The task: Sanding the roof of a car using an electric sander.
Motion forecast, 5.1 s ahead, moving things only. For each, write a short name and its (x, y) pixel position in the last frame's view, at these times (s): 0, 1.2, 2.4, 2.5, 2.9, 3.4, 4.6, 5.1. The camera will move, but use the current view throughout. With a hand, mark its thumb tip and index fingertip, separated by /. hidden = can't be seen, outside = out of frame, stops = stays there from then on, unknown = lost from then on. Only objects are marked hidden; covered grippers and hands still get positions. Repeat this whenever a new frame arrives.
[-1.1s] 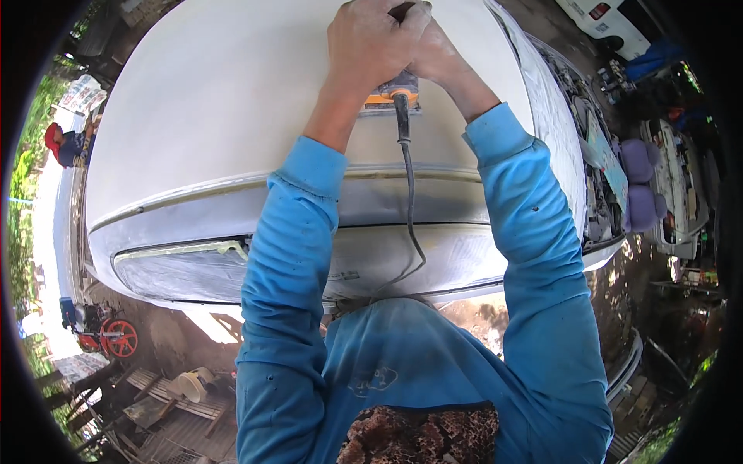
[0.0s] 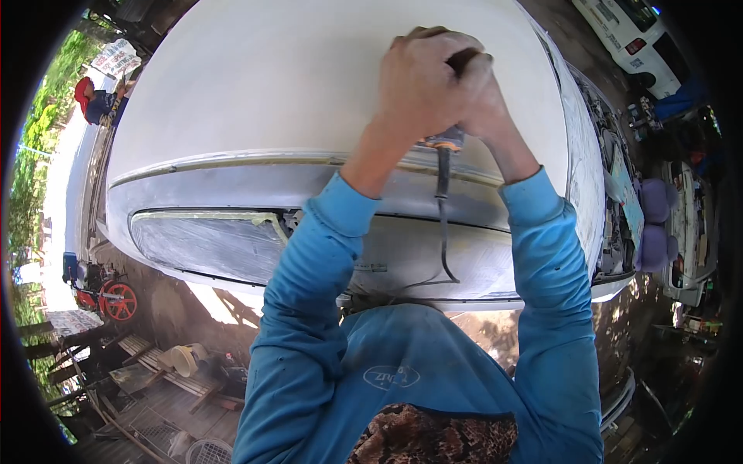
orange and gray electric sander: (441, 130) (486, 66) outside outside outside (513, 20) outside (481, 2)
left hand: (481, 59)/(476, 50) (526, 15)/(519, 13) outside outside outside outside outside outside
right hand: (427, 86)/(430, 62) (488, 26)/(495, 13) outside outside outside (535, 4)/(533, 3) outside outside

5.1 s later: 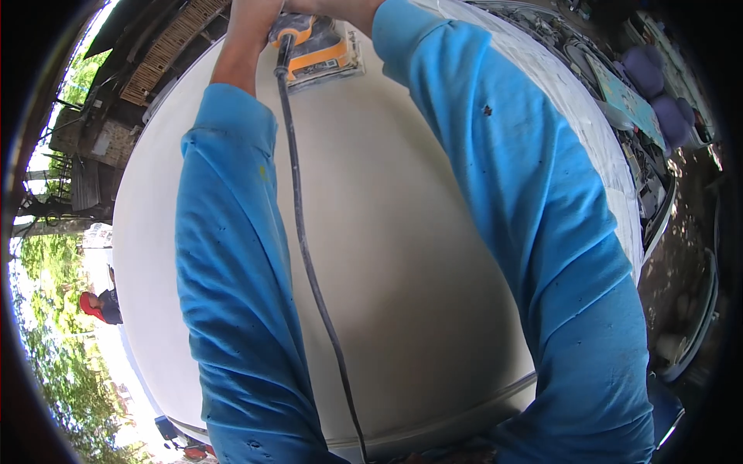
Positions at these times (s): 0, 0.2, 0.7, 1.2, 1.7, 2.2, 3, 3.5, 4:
orange and gray electric sander: (315, 46) (360, 34) (443, 71) (526, 243) (483, 421) (251, 311) (189, 210) (209, 228) (172, 224)
left hand: outside outside outside (635, 162)/(603, 133) (569, 419)/(578, 383) (169, 275)/(167, 237) (125, 172)/(133, 153) (191, 224)/(169, 187) (158, 230)/(146, 211)
right hand: (257, 1)/outside outside outside (524, 154)/(529, 116) (467, 382)/(484, 348) (195, 258)/(165, 219) (150, 183)/(146, 158) (231, 179)/(241, 120) (597, 377)/(600, 368)

